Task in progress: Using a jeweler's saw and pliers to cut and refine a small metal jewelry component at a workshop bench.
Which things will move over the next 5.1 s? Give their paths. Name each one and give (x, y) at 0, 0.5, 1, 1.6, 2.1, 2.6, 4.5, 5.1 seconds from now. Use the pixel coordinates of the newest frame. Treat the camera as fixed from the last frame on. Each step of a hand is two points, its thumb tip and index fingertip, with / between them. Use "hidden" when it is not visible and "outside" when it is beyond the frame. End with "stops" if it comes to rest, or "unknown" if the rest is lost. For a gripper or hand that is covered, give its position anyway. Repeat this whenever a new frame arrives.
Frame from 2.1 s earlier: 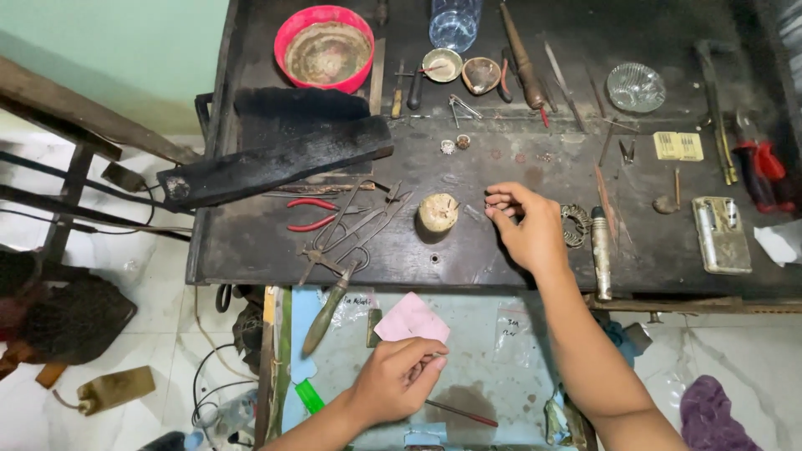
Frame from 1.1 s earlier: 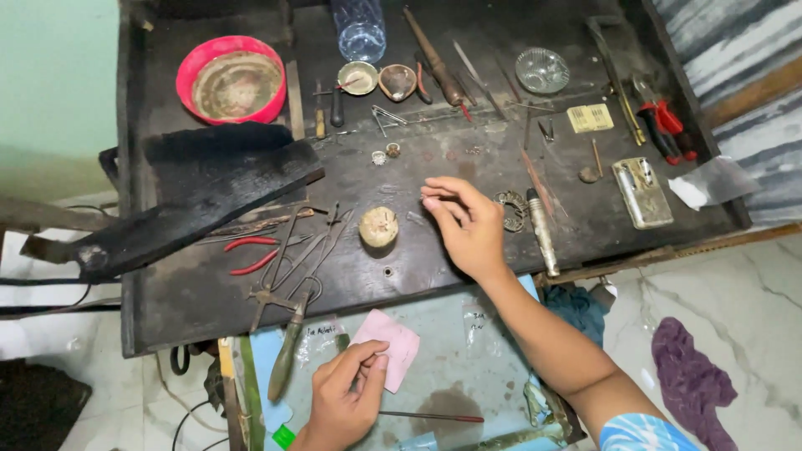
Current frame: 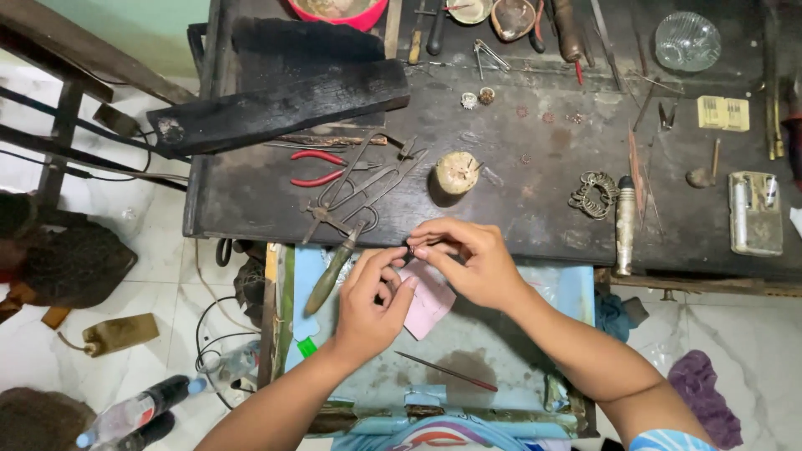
small copper jewelry component: (409, 253) (428, 231) (407, 253) (451, 216) (470, 199) (487, 193) (489, 191) (492, 200)
left hand: (410, 278)/(403, 250) (370, 260)/(359, 234) (412, 280)/(405, 257) (404, 281)/(399, 256) (371, 273)/(350, 244) (318, 267)/(290, 229) unknown
right hand: (420, 247)/(415, 233) (438, 229)/(436, 211) (416, 248)/(412, 232) (459, 220)/(461, 200) (479, 202)/(484, 180) (492, 193)/(497, 173) (492, 191)/(501, 170) (497, 206)/(486, 193)

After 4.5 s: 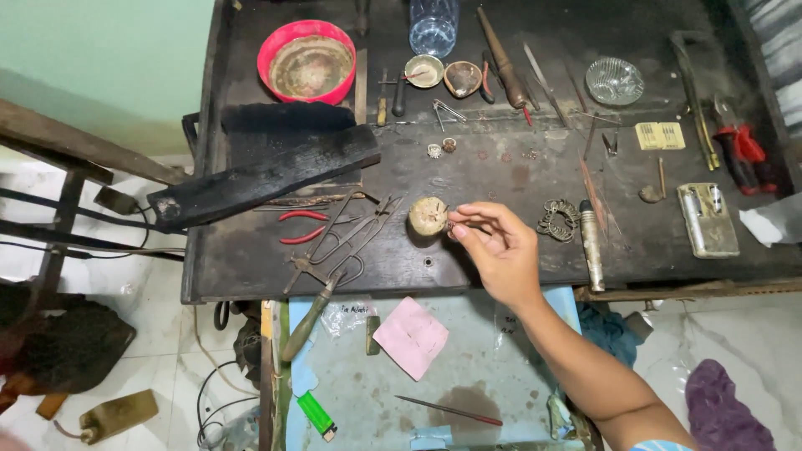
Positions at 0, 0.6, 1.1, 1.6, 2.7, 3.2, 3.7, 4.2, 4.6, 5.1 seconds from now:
small pliers with dark red handles: hidden (415, 292) (395, 287) (400, 290) (399, 290) (399, 290) (399, 289) (401, 290) (406, 279) (439, 249)
small copper jewelry component: (451, 232) (459, 240) (480, 228) (457, 242) (460, 236) (467, 249) (459, 235) stops
right hand: (457, 231)/(462, 212) (467, 243)/(455, 233) (485, 233)/(475, 217) (465, 246)/(454, 235) (464, 234)/(455, 222) (472, 253)/(463, 233) (477, 230)/(470, 207) (463, 220)/(457, 213) (465, 211)/(463, 205) (472, 203)/(472, 199)

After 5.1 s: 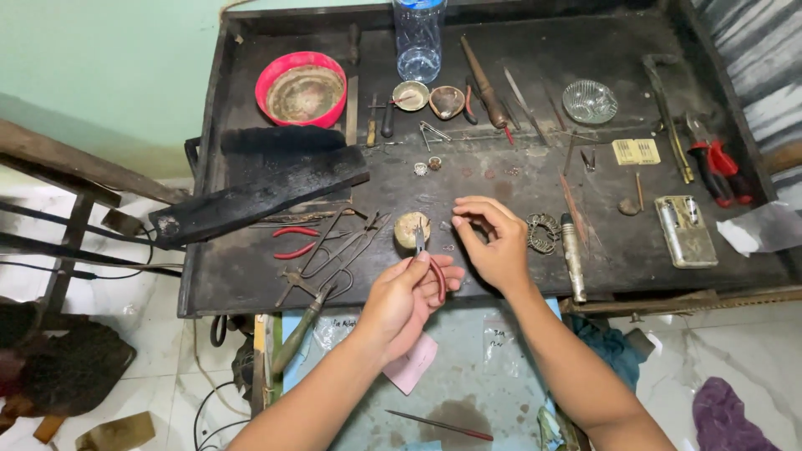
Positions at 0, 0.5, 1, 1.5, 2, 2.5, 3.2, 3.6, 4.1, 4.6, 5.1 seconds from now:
small pliers with dark red handles: (426, 261) (429, 263) (431, 259) (423, 247) (424, 245) (424, 242) (421, 270) (396, 338) (372, 315) (359, 301) (360, 300)
short thin metal pin: (424, 224) (424, 224) (424, 224) (423, 224) (425, 225) (425, 225) (426, 248) (398, 310) (484, 215) (575, 187) (567, 191)
left hand: (425, 255)/(449, 258) (431, 255)/(454, 258) (432, 255)/(455, 255) (421, 237)/(441, 256) (424, 237)/(441, 258) (420, 233)/(437, 251) (425, 270)/(438, 293) (401, 329)/(417, 347) (376, 314)/(396, 322) (360, 294)/(383, 304) (362, 293)/(383, 305)
right hand: (456, 216)/(455, 212) (455, 216)/(453, 214) (459, 209)/(450, 208) (461, 209)/(452, 206) (462, 217)/(458, 204) (459, 220)/(464, 199) (443, 248)/(441, 244) (406, 303)/(402, 303) (493, 204)/(494, 213) (584, 182)/(581, 189) (573, 182)/(573, 191)

